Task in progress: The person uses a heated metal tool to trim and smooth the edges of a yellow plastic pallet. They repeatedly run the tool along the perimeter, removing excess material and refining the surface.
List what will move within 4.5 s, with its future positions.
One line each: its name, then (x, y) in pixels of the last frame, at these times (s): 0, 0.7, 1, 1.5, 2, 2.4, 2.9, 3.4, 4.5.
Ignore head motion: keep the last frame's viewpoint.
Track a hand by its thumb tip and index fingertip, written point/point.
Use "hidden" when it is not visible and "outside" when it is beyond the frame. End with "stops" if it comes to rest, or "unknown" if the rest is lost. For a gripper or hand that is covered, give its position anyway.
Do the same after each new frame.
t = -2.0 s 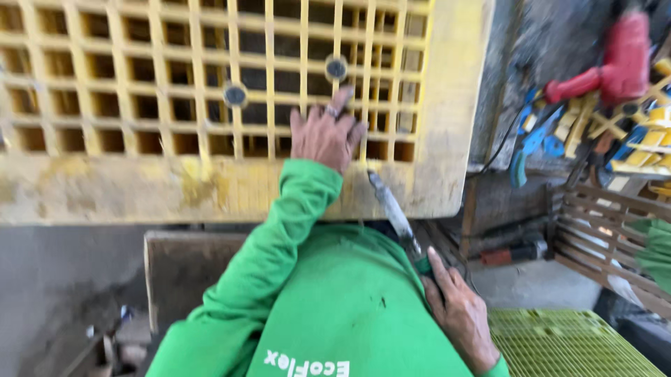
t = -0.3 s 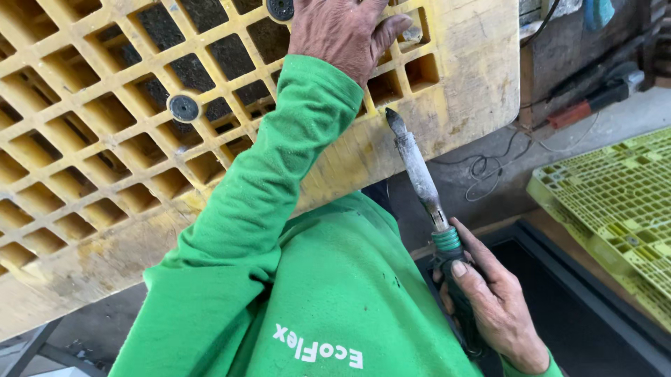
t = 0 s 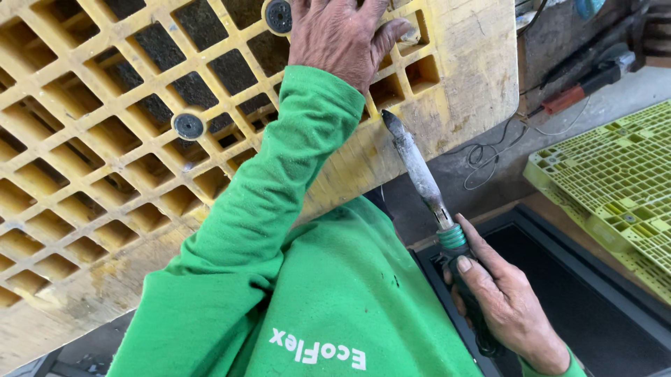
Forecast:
soldering iron with green and black handle: (442, 220) (435, 211) (431, 230) (430, 221) (431, 221) (435, 224) (437, 218) (455, 196) (473, 153)
right hand: (462, 264)/(458, 220) (448, 253)/(453, 205) (450, 264)/(440, 228) (445, 262)/(442, 220) (440, 262)/(447, 217) (453, 264)/(449, 225) (451, 258)/(451, 214) (492, 259)/(479, 198) (525, 211)/(514, 154)

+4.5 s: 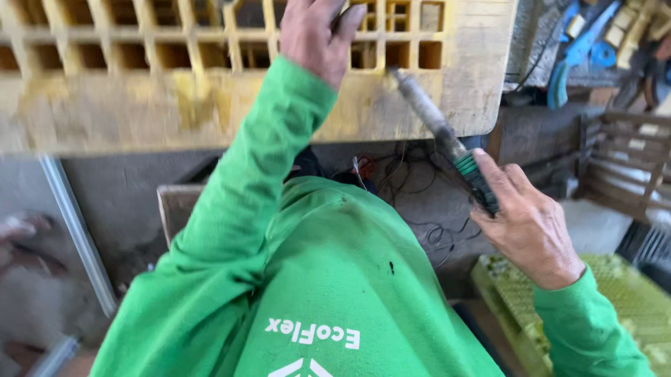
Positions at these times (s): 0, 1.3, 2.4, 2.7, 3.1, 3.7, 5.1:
soldering iron with green and black handle: (449, 145) (486, 161) (523, 112) (568, 100) (472, 162) (448, 171) (383, 156)
left hand: (359, 11)/outside (408, 149)/(408, 121) (293, 126)/(292, 134) (378, 171)/(374, 157) (382, 140)/(380, 124) (393, 131)/(393, 109) (371, 181)/(384, 175)
right hand: (478, 209)/(481, 150) (488, 239)/(476, 187) (482, 156)/(488, 132) (508, 141)/(509, 117) (440, 168)/(446, 159) (426, 173)/(430, 168) (368, 186)/(388, 174)

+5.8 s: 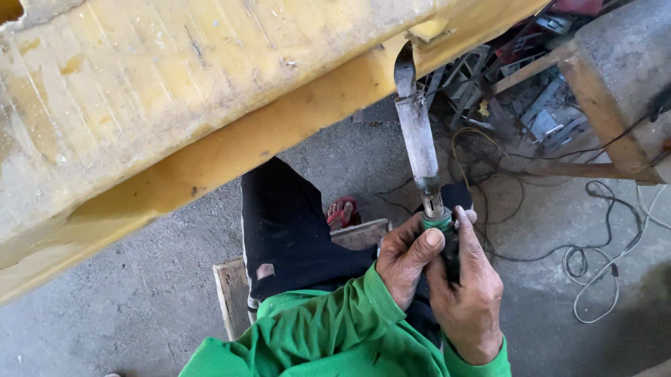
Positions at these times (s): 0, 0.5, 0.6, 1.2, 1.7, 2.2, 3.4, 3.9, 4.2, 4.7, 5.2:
soldering iron with green and black handle: (430, 188) (434, 188) (428, 191) (427, 177) (440, 181) (443, 179) (436, 165) (437, 175) (443, 174) (449, 164) (465, 164)
left hand: (436, 234)/(457, 213) (435, 230)/(460, 218) (434, 226)/(457, 215) (432, 215)/(456, 209) (418, 223)/(391, 168) (286, 59)/outside (340, 45)/(329, 30) (341, 42)/(330, 33) (340, 43)/(330, 36) (340, 46)/(330, 41) (340, 50)/(330, 48)
right hand: (435, 247)/(464, 209) (436, 247)/(471, 207) (431, 247)/(472, 205) (429, 238)/(478, 196) (434, 234)/(480, 199) (441, 228)/(478, 195) (437, 214)/(466, 179) (441, 226)/(466, 194) (444, 226)/(475, 192) (452, 214)/(487, 175) (474, 209)/(506, 169)

